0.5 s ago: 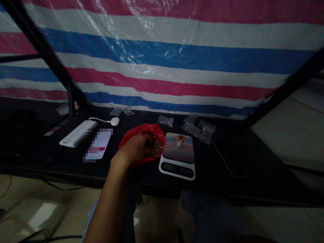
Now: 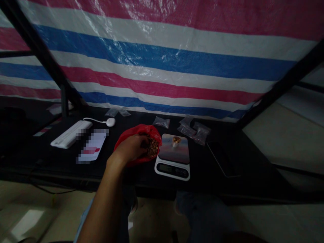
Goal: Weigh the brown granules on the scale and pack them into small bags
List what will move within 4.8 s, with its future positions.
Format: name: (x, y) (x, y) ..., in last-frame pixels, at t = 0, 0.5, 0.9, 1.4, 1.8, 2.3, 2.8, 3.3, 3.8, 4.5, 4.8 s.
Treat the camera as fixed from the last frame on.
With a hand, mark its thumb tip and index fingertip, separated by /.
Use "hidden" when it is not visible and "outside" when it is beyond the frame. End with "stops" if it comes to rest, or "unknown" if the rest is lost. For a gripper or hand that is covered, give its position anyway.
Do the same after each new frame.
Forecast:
left hand: (145, 150)/(151, 145) (144, 145)/(149, 143) (140, 147)/(146, 145) (141, 145)/(145, 145) (142, 143)/(147, 143) (147, 144)/(152, 144) (150, 144)/(155, 144) (156, 141)/(159, 141) (152, 139)/(154, 138) stops

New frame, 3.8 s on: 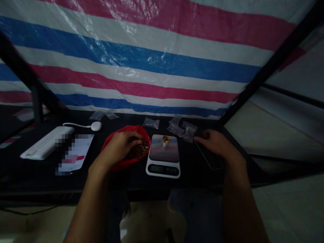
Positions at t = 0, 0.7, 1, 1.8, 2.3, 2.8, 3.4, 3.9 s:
left hand: (141, 141)/(143, 140) (142, 140)/(142, 140) (142, 140)/(142, 140) (140, 141)/(142, 140) (140, 142)/(140, 142) (141, 139)/(142, 139) (164, 130)/(164, 128) (170, 135)/(171, 130)
right hand: (194, 139)/(198, 139) (202, 154)/(209, 151) (208, 149)/(209, 149) (203, 149)/(208, 154) (207, 148)/(210, 151) (214, 134)/(212, 137) (161, 134)/(157, 128) (168, 135)/(168, 134)

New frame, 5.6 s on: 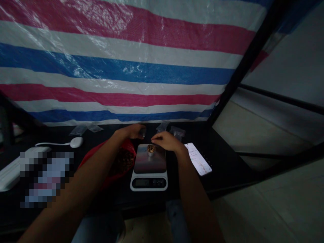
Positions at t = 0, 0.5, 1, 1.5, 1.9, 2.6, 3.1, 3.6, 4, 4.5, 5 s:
small clear zip bag: (142, 132) (140, 118) (135, 149) (136, 151) stops
left hand: (143, 137)/(148, 130) (146, 122)/(143, 113) (140, 152)/(138, 140) (140, 154)/(140, 143) stops
right hand: (152, 141)/(149, 142) (153, 140)/(152, 141) (149, 145)/(149, 145) (150, 144)/(149, 146) (151, 143)/(150, 146) (160, 157)/(158, 157) (153, 148)/(151, 147) (157, 136)/(155, 137) (157, 143)/(154, 144) (151, 146)/(150, 141) (153, 149)/(151, 143)

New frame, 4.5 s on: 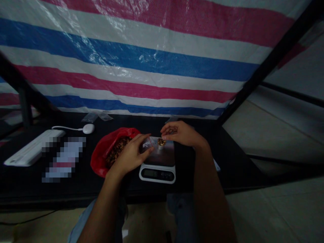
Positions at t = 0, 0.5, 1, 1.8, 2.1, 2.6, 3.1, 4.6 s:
left hand: (152, 147)/(152, 135) (152, 147)/(152, 136) (153, 148)/(153, 136) (153, 148)/(153, 136) (153, 148)/(154, 136) (153, 148)/(153, 136) (153, 148)/(153, 136) (159, 150)/(159, 136)
right hand: (162, 139)/(161, 134) (164, 142)/(162, 136) (164, 143)/(162, 138) (165, 129)/(164, 128) (162, 136)/(161, 137) (163, 139)/(161, 140) (161, 140)/(162, 138) (163, 148)/(159, 140)

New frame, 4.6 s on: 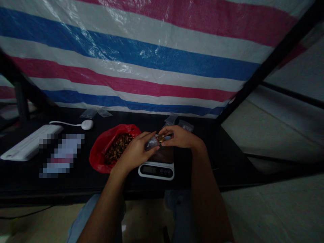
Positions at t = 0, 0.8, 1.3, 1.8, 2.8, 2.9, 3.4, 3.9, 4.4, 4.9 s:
small clear zip bag: (152, 143) (151, 141) (149, 139) (141, 133) (152, 120) (155, 120) (152, 127) stops
tiny clear plastic cup: (162, 139) (163, 136) (160, 132) (164, 136) (159, 142) stops
left hand: (158, 147)/(159, 133) (157, 146)/(156, 131) (157, 145)/(155, 126) (139, 130)/(132, 114) (131, 134)/(134, 131) (130, 141)/(134, 139) (132, 151)/(132, 143) (126, 144)/(130, 139) (128, 145)/(133, 139) (124, 151)/(126, 145)
right hand: (162, 145)/(158, 137) (160, 142)/(154, 136) (154, 134)/(152, 130) (163, 139)/(159, 132) (159, 115)/(157, 116) (160, 116)/(158, 117) (158, 122)/(155, 117) (175, 168)/(178, 166) (173, 171)/(177, 166) (168, 167)/(171, 165)

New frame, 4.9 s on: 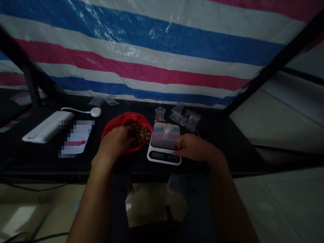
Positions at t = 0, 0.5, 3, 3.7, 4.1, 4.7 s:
right hand: (176, 153)/(179, 151) (133, 136)/(128, 132) (168, 128)/(165, 129) (163, 125)/(161, 126) (166, 121)/(161, 122) (175, 133)/(173, 136)

